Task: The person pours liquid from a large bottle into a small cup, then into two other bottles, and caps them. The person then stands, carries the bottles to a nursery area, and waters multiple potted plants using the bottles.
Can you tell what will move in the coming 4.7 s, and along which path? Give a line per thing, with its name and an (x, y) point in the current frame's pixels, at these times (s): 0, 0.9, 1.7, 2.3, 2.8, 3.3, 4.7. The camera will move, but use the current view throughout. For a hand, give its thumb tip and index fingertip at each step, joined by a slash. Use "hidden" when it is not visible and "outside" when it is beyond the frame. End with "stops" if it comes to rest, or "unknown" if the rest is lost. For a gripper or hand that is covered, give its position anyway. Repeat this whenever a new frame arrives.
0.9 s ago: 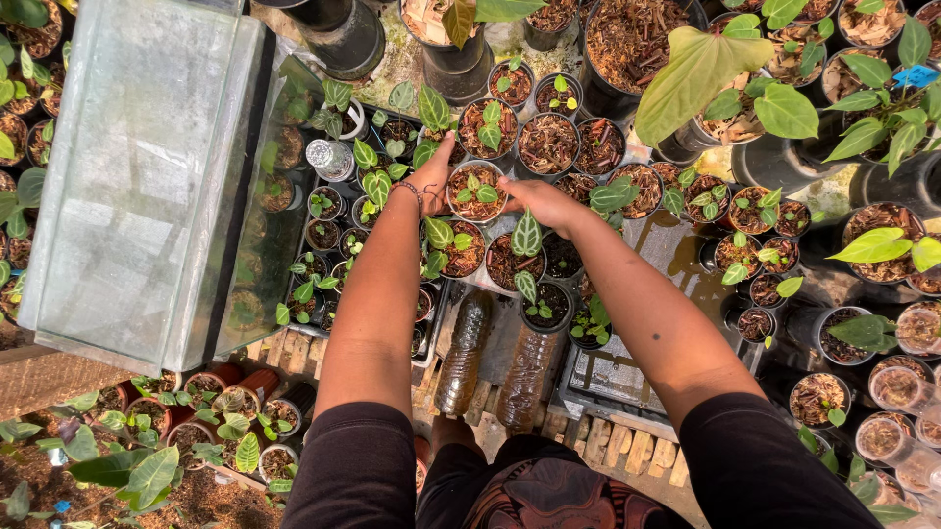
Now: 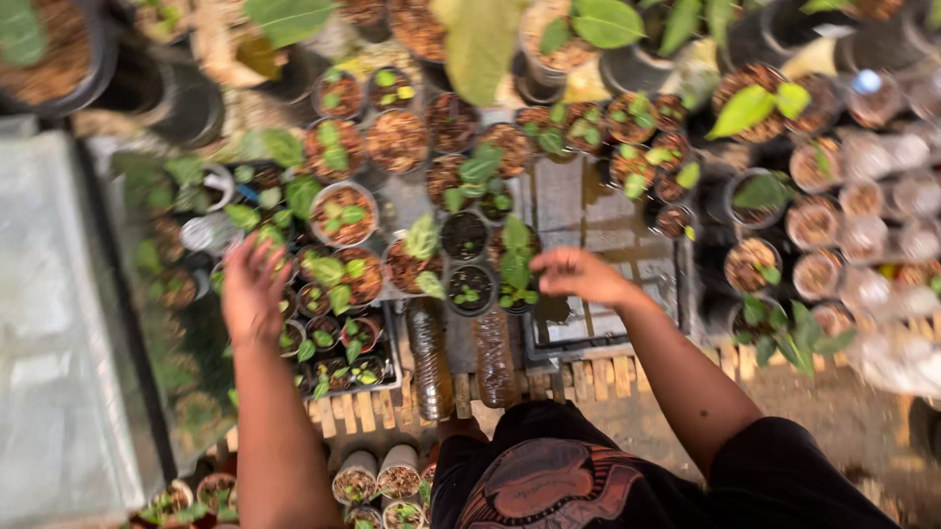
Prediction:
small dark pot with seedling: (632, 168) (634, 165) (465, 155) (402, 186) (402, 186) (405, 202) (397, 233)
red-capped bottle of dark liquid: (429, 360) (429, 360) (429, 360) (429, 360) (429, 360) (429, 360) (422, 333)
left hand: (237, 251)/(253, 238) (398, 460)/(406, 469) (418, 497)/(426, 498) (410, 300)/(414, 298) (410, 289)/(422, 298) (410, 298)/(422, 306) (447, 361)/(407, 347)
right hand: (549, 287)/(537, 269) (641, 176)/(634, 180) (509, 141)/(499, 143) (440, 153)/(442, 165) (441, 159)/(441, 169) (439, 178)/(440, 186) (556, 402)/(558, 390)

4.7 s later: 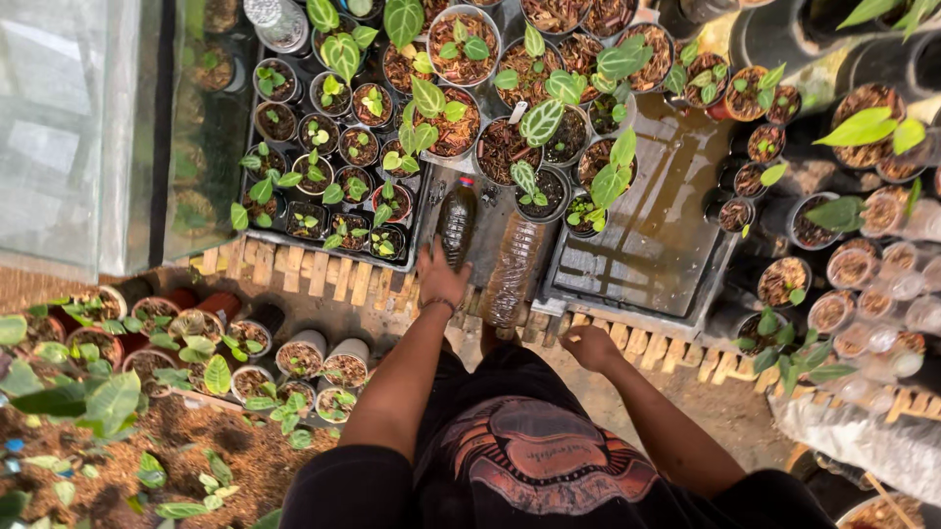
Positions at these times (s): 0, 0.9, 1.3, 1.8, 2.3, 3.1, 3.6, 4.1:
red-capped bottle of dark liquid: (454, 229) (458, 276) (352, 351) outside outside outside outside hidden
blue-capped bottle of brown liquid: (513, 270) (520, 301) (471, 309) outside outside outside stops
left hand: (468, 266)/(434, 237) (470, 305)/(434, 257) (389, 358)/(309, 337) outside outside outside (119, 315)/(83, 298) (263, 275)/(228, 265)
right hand: (560, 342)/(563, 332) (501, 301)/(525, 268) (449, 344)/(464, 280) outside outside outside (483, 410)/(486, 409) (602, 344)/(611, 337)

